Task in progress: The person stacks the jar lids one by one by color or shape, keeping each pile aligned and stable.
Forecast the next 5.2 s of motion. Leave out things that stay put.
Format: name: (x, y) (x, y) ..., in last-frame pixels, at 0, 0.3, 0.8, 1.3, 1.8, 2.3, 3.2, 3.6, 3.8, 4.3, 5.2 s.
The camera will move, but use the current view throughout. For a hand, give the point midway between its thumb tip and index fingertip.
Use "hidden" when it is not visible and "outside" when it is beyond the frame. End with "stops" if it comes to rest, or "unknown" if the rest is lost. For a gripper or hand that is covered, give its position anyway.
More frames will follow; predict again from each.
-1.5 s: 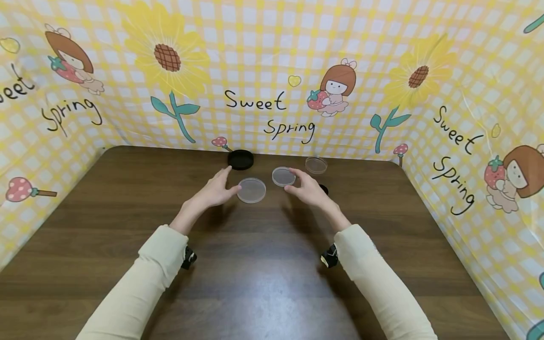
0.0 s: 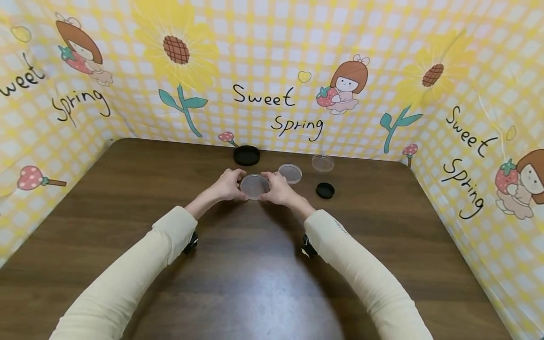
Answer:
large frosted plastic lid: (254, 186) (253, 186) (253, 187) (255, 191) (257, 197) (257, 205) (257, 209) stops
left hand: (238, 184) (238, 185) (239, 187) (240, 191) (242, 196) (242, 205) (241, 206) (241, 206) (240, 206) (240, 205) (242, 195)
right hand: (251, 185) (251, 186) (251, 186) (252, 190) (256, 196) (256, 204) (256, 207) (256, 207) (256, 206) (260, 205) (268, 201)

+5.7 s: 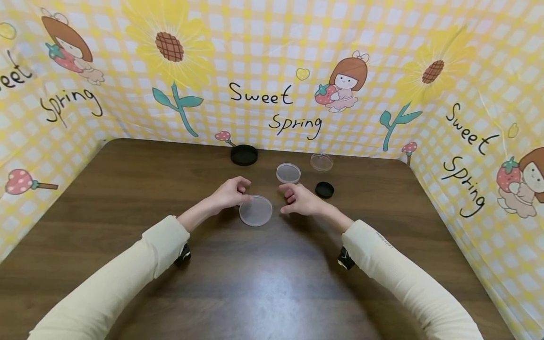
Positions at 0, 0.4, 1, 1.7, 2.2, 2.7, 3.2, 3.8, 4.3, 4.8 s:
medium frosted plastic lid: (288, 173) (288, 173) (288, 173) (288, 172) (287, 172) (289, 174) (283, 178) (273, 188) (261, 200) (257, 207)
left hand: (243, 190) (247, 186) (258, 181) (272, 172) (275, 174) (276, 175) (270, 178) (259, 188) (249, 200) (244, 206)
right hand: (272, 198) (274, 195) (280, 187) (285, 173) (282, 173) (284, 175) (279, 180) (270, 188) (259, 198) (254, 205)

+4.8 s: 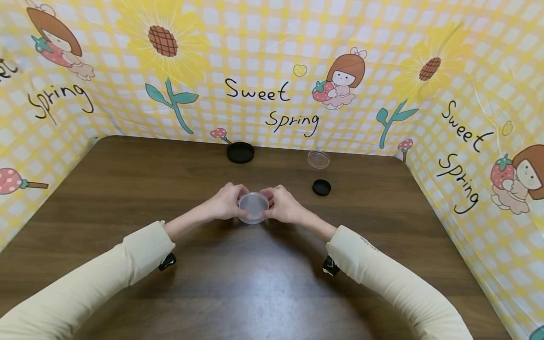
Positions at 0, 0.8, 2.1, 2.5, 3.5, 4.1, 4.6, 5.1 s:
left hand: (241, 205) (239, 206) (240, 195) (254, 179) (291, 161) (301, 154) (304, 157) (304, 160)
right hand: (252, 203) (251, 206) (263, 194) (285, 175) (319, 158) (318, 157) (312, 157) (313, 159)

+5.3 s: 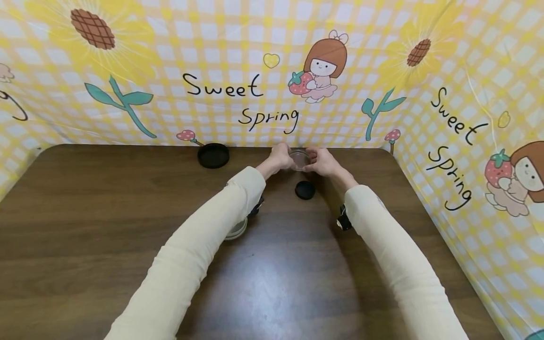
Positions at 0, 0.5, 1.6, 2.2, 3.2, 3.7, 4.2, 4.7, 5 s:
clear plastic lid: (299, 159) (292, 163) (261, 177) (246, 194) (226, 217) stops
left hand: (285, 160) (278, 162) (247, 178) (231, 193) (211, 214) (210, 216) (208, 216) (197, 194) (191, 181)
right hand: (295, 159) (288, 161) (259, 177) (245, 193) (229, 212) (229, 213) (229, 214) (234, 198) (233, 180)

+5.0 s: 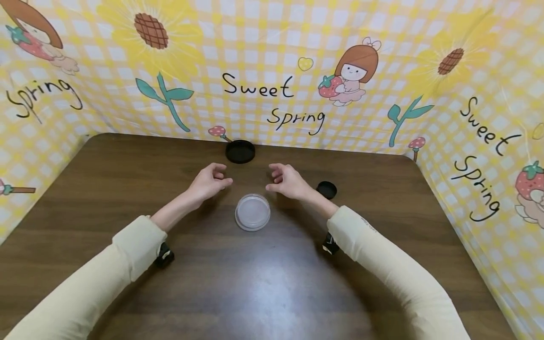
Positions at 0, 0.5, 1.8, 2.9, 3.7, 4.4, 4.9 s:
large black lid: (241, 151) (241, 151) (243, 153) (259, 166) (288, 191) (302, 208) (305, 212)
left hand: (221, 173) (219, 157) (227, 153) (243, 167) (270, 192) (285, 207) (289, 209)
right hand: (259, 176) (245, 159) (241, 152) (258, 165) (287, 192) (302, 209) (304, 211)

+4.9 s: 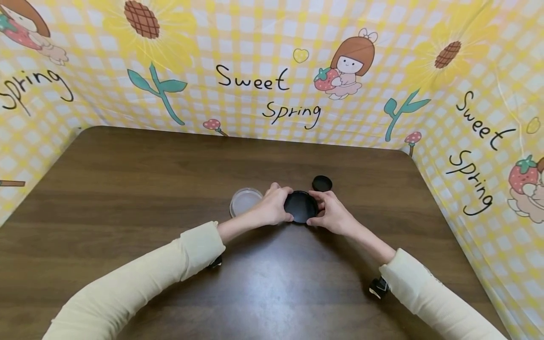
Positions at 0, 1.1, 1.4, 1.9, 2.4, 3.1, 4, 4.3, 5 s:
small black lid: (322, 183) (322, 183) (322, 183) (323, 183) (321, 182) (320, 180) (312, 186) (307, 196) (305, 205)
left hand: (284, 204) (295, 183) (298, 175) (303, 177) (306, 179) (308, 180) (299, 185) (295, 194) (290, 205)
right hand: (300, 206) (313, 192) (320, 182) (316, 181) (314, 181) (314, 180) (304, 185) (301, 194) (296, 204)

